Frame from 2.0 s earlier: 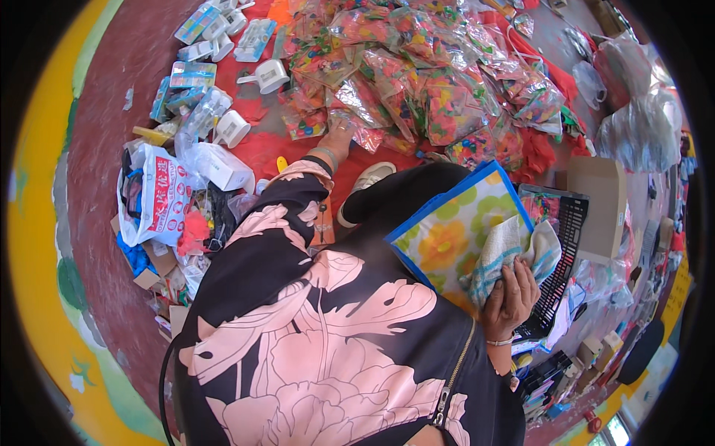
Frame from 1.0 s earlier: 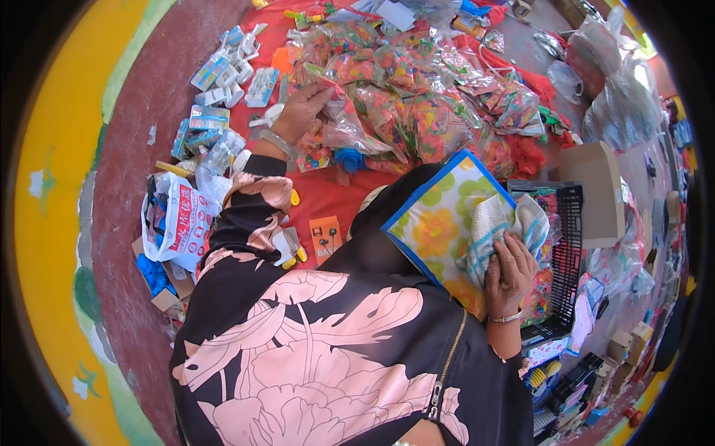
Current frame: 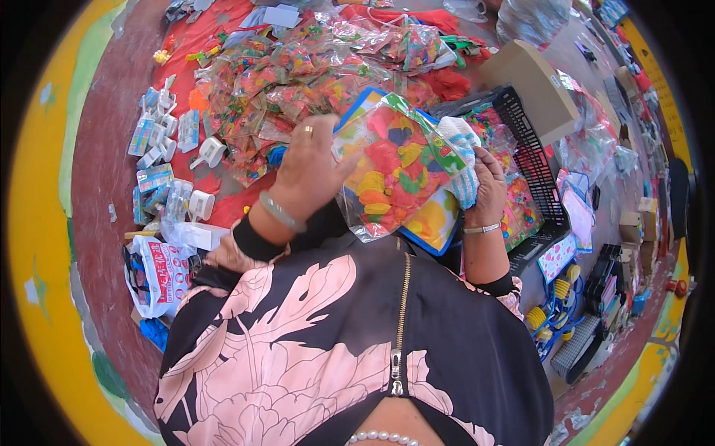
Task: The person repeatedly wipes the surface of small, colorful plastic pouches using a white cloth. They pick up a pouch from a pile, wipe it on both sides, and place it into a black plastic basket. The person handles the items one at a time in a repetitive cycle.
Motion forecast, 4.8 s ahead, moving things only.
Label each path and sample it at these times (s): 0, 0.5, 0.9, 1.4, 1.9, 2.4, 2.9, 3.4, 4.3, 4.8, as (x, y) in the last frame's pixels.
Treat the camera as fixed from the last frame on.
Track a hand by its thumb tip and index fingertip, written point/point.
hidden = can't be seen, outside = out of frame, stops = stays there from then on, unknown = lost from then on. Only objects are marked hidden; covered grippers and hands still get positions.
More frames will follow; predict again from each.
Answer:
white cloth with blue stripes: (461, 156) (451, 151) (458, 158) (462, 154) (335, 160) (422, 133) (462, 155) (491, 148) (490, 192) (337, 146)
clear pouch of colorful balloons: (393, 165) (375, 163) (385, 149) (365, 172) (381, 148) (365, 169) (380, 169) (374, 166) (389, 175) (400, 166)
left hand: (356, 156)/(335, 120) (330, 180)/(316, 163) (335, 132)/(332, 130) (312, 181)/(304, 184) (325, 160)/(325, 150) (326, 160)/(329, 148) (330, 162)/(332, 150) (331, 149)/(329, 135) (323, 187)/(335, 188) (327, 185)/(332, 178)
right hand: (476, 160)/(476, 148) (468, 157)/(465, 147) (473, 157)/(470, 148) (488, 141)/(485, 130) (344, 198)/(334, 167) (406, 160)/(410, 132) (472, 170)/(471, 155) (426, 142)/(437, 140) (471, 223)/(459, 211) (348, 191)/(341, 158)

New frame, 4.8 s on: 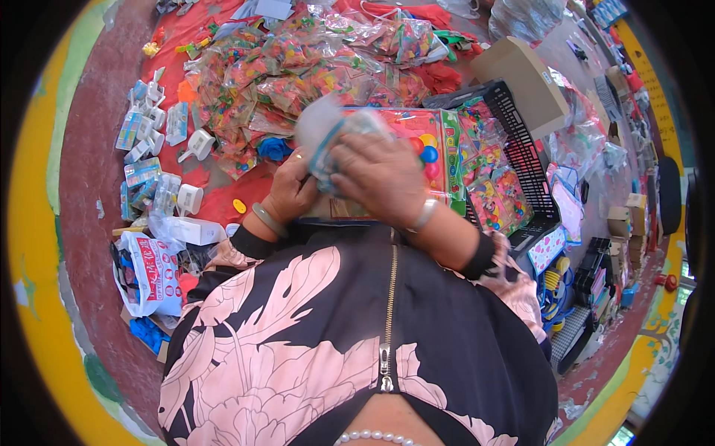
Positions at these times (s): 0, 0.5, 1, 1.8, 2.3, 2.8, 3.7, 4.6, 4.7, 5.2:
white cloth with blue stripes: (335, 134) (401, 135) (492, 180) (494, 196) (545, 167) (505, 159) (381, 140) (396, 142) stops
clear pouch of colorful balloons: (397, 156) (378, 164) (390, 165) (441, 150) (530, 154) (489, 127) hidden hidden hidden hidden
left hand: (323, 175)/(328, 167) (325, 165)/(319, 178) (323, 165)/(317, 177) (320, 168)/(317, 146) (324, 174)/(325, 152) (322, 169)/(322, 146) (341, 174)/(341, 151) (271, 137)/(275, 143) (281, 140)/(277, 148) (262, 128)/(264, 131)
right hand: (345, 180)/(340, 146) (405, 166)/(402, 134) (507, 177)/(505, 171) (499, 151)/(498, 152) (552, 133)/(551, 137) (527, 155)/(528, 155) (412, 147)/(400, 128) (404, 162)/(399, 145) stops

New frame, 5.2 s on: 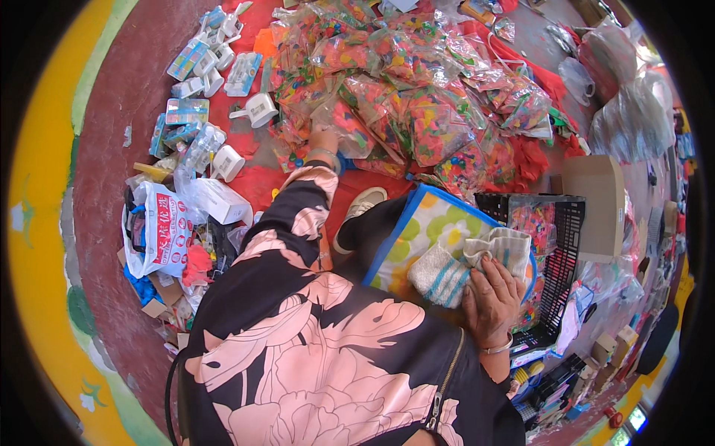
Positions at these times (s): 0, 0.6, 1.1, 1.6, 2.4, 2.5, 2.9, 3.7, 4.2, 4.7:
white cloth with blue stripes: (469, 265) (474, 270) (515, 308) (531, 308) (517, 260) (531, 284) (549, 306) (578, 327) (451, 240) (516, 276)
clear pouch of colorful balloons: (344, 126) (296, 120) (455, 280) (430, 258) (444, 261) (448, 266) (473, 332) (455, 275) (464, 272) (451, 264)
left hand: (334, 125)/(335, 129) (310, 85)/(316, 80) (428, 202)/(435, 206) (404, 216)/(409, 222) (405, 216)/(407, 223) (408, 223)/(411, 227) (499, 323)/(507, 306) (390, 239)/(400, 229) (410, 250)/(419, 236) (408, 244)/(402, 245)
right hand: (472, 289)/(477, 273) (478, 291)/(483, 279) (519, 319)/(527, 306) (487, 321)/(512, 293) (513, 293)/(525, 270) (535, 304)/(542, 286) (557, 326)/(566, 311) (567, 359)/(600, 341) (417, 280)/(428, 250) (507, 291)/(518, 273)

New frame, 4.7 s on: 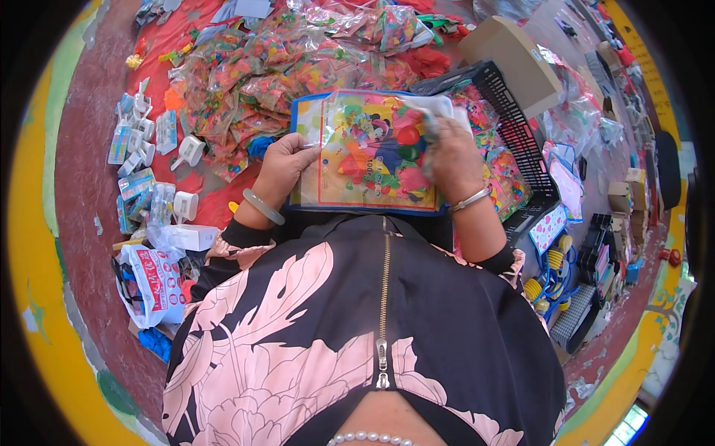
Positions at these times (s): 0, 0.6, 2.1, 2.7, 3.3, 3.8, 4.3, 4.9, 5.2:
white cloth with blue stripes: (438, 125) (457, 211) (509, 205) (516, 127) (402, 123) (413, 119) stops
clear pouch of colorful balloons: (374, 152) (379, 154) (482, 185) (494, 172) hidden hidden hidden hidden hidden
left hand: (318, 148)/(314, 151) (315, 148)/(313, 151) (299, 142)/(300, 154) (312, 145)/(311, 155) (267, 127)/(274, 133) (298, 112)/(301, 114) (315, 88)/(305, 84) (318, 84)/(313, 87) (322, 76)/(317, 78)
right hand: (440, 142)/(438, 122) (448, 167)/(456, 175) (525, 186)/(523, 184) (525, 127)/(523, 122) (405, 142)/(399, 120) (419, 139)/(417, 120) stops

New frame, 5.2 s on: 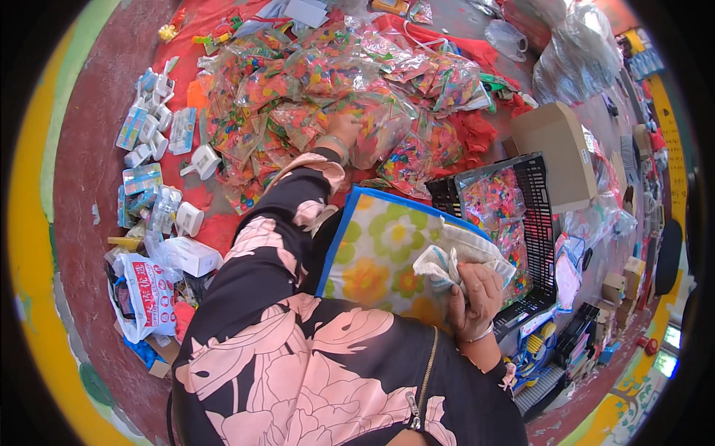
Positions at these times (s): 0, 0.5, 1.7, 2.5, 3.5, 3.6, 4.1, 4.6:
white cloth with blue stripes: (460, 259) (453, 274) (477, 337) (506, 356) (470, 254) (471, 253) (470, 250) (457, 305)
clear pouch of colorful balloons: (375, 126) (373, 149) (447, 365) (442, 342) (412, 286) (411, 288) (405, 281) (399, 300)
left hand: (362, 126)/(356, 126) (294, 64)/(302, 65) (445, 328)/(446, 326) (379, 276)/(389, 270) (364, 248)/(375, 240) (369, 267)/(382, 254) (343, 226)/(348, 230) (342, 225)/(339, 230)
right hand: (454, 286)/(462, 266) (455, 281)/(460, 281) (488, 312)/(516, 276) (528, 327)/(518, 330) (475, 239)/(470, 233) (479, 240)/(470, 233) (476, 238)/(470, 231) (479, 306)/(483, 285)

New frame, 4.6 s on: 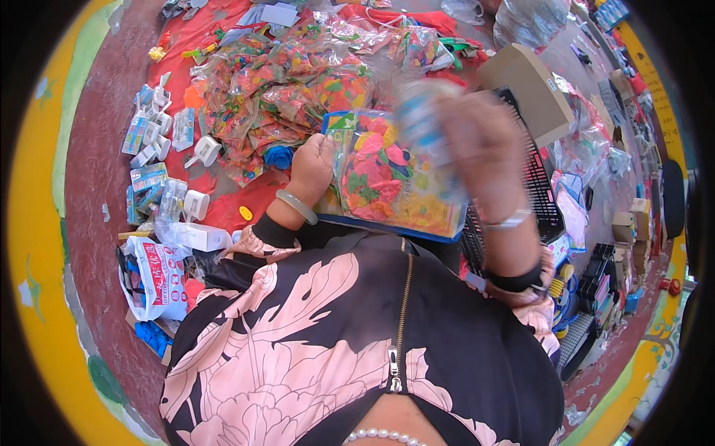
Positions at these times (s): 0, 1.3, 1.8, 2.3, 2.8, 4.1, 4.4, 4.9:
white cloth with blue stripes: (427, 128) (493, 157) (508, 179) (529, 166) (490, 197) (502, 174) (347, 155) (427, 151)
clear pouch of colorful balloons: (385, 169) (397, 173) (392, 172) (414, 99) (395, 170) (403, 173) (419, 171) (396, 169)
left hand: (331, 138)/(330, 149) (342, 145)/(342, 134) (343, 131)/(341, 134) (310, 85)/(323, 77) (317, 189)/(338, 179) (353, 142)/(347, 132) (353, 132)/(360, 122) (346, 140)/(341, 139)
right hand: (445, 123)/(440, 105) (494, 145)/(503, 145) (442, 161)/(454, 161) (522, 131)/(511, 110) (460, 220)/(447, 208) (490, 194)/(487, 174) (359, 185)/(346, 154) (427, 176)/(431, 149)

